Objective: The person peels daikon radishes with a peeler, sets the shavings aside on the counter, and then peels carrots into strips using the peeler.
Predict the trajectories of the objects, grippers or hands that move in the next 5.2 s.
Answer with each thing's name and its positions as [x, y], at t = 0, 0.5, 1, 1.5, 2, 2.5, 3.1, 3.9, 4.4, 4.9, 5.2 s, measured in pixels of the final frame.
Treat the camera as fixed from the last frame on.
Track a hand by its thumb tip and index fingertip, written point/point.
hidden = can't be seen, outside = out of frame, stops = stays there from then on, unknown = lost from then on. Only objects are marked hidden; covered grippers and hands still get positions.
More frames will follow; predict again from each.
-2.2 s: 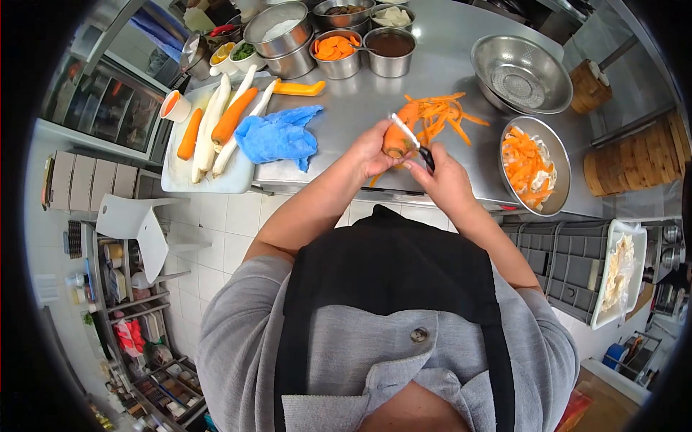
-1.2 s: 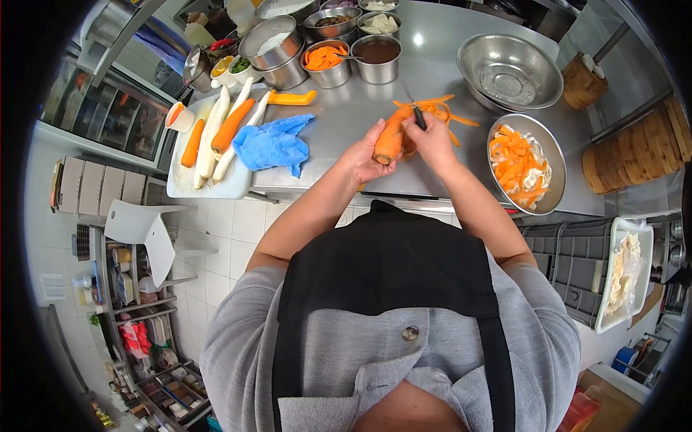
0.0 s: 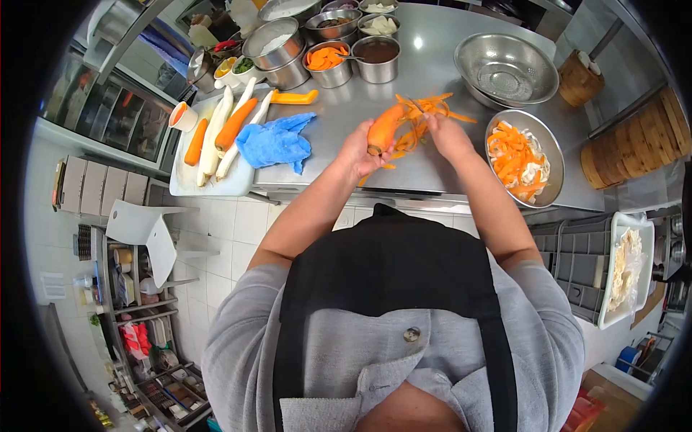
metal peeler with black handle: [422, 111] [411, 130] [402, 128] [413, 125] [379, 156] [415, 121] [414, 119] [397, 141] [384, 157] [408, 113] [383, 154]
left hand: [371, 120]/[389, 128] [367, 132]/[386, 141] [363, 123]/[386, 133] [366, 130]/[386, 139] [362, 132]/[383, 141] [364, 127]/[386, 140] [368, 131]/[389, 141] [368, 131]/[387, 140] [366, 129]/[383, 137] [364, 133]/[385, 143] [366, 130]/[384, 137]
right hand: [427, 115]/[433, 125] [413, 132]/[422, 138] [407, 140]/[417, 148] [417, 129]/[427, 137] [387, 167]/[400, 166] [418, 126]/[426, 136] [418, 124]/[428, 134] [403, 130]/[415, 140] [391, 163]/[408, 170] [412, 116]/[422, 125] [391, 161]/[407, 169]

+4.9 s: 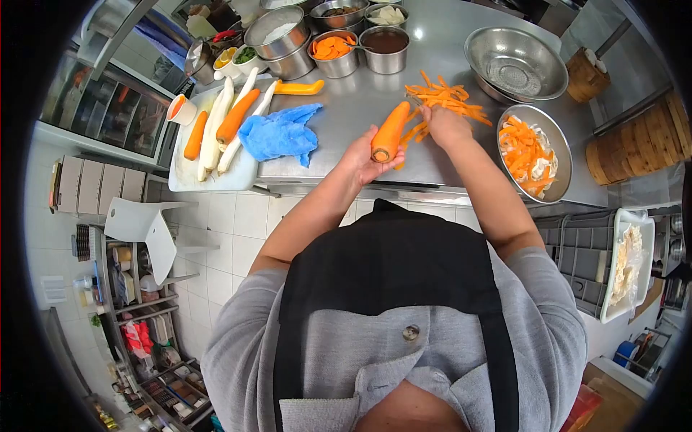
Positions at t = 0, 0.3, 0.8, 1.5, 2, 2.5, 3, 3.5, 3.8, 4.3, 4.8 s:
metal peeler with black handle: [418, 105] [396, 147] [407, 102] [418, 107] [399, 130] [394, 133] [421, 107] [390, 150] [417, 107] [395, 142] [421, 111]
right hand: [423, 108]/[432, 117] [406, 154]/[421, 163] [414, 107]/[424, 116] [422, 111]/[430, 119] [407, 135]/[419, 144] [402, 144]/[414, 150] [428, 109]/[437, 119] [402, 161]/[417, 164] [425, 110]/[431, 110] [412, 158]/[415, 155] [421, 109]/[423, 103]

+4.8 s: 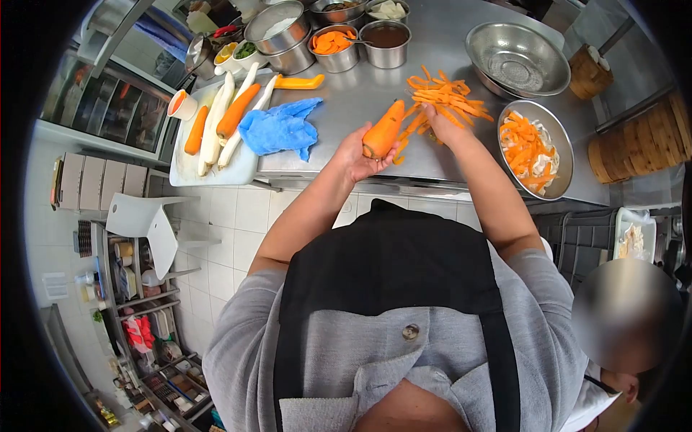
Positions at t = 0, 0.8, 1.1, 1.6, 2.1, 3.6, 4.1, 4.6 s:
metal peeler with black handle: [422, 106] [411, 108] [411, 94] [376, 135] [407, 107] [373, 137] [420, 107] [397, 120]
left hand: [371, 123]/[393, 132] [370, 122]/[388, 134] [364, 121]/[381, 134] [366, 118]/[384, 130] [365, 119]/[382, 132] [369, 106]/[388, 114] [366, 116]/[388, 128] [369, 115]/[388, 128]
right hand: [421, 103]/[423, 97] [418, 112]/[429, 123] [415, 108]/[427, 116] [385, 143]/[400, 151] [411, 104]/[424, 116] [382, 148]/[399, 157] [422, 115]/[430, 127] [402, 128]/[419, 138]

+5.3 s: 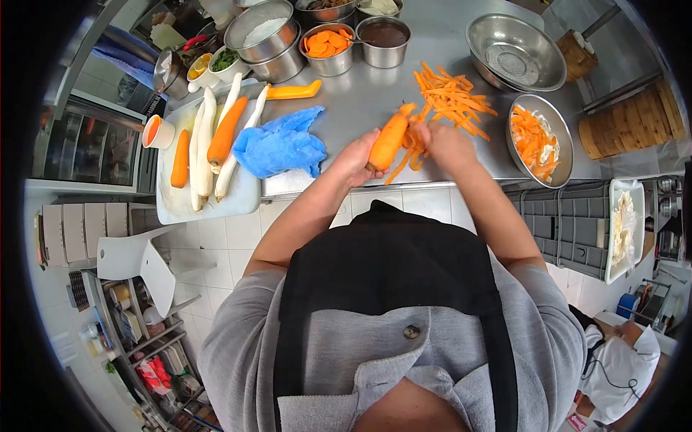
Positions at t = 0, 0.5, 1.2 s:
large orange carrot: [389, 140] [389, 134] [381, 123]
metal peeler with black handle: [414, 123] [395, 148] [438, 110]
left hand: [377, 129]/[391, 144] [395, 155]/[395, 129] [357, 166]/[364, 109]
right hand: [420, 128]/[433, 136] [407, 156]/[421, 156] [435, 108]/[447, 115]

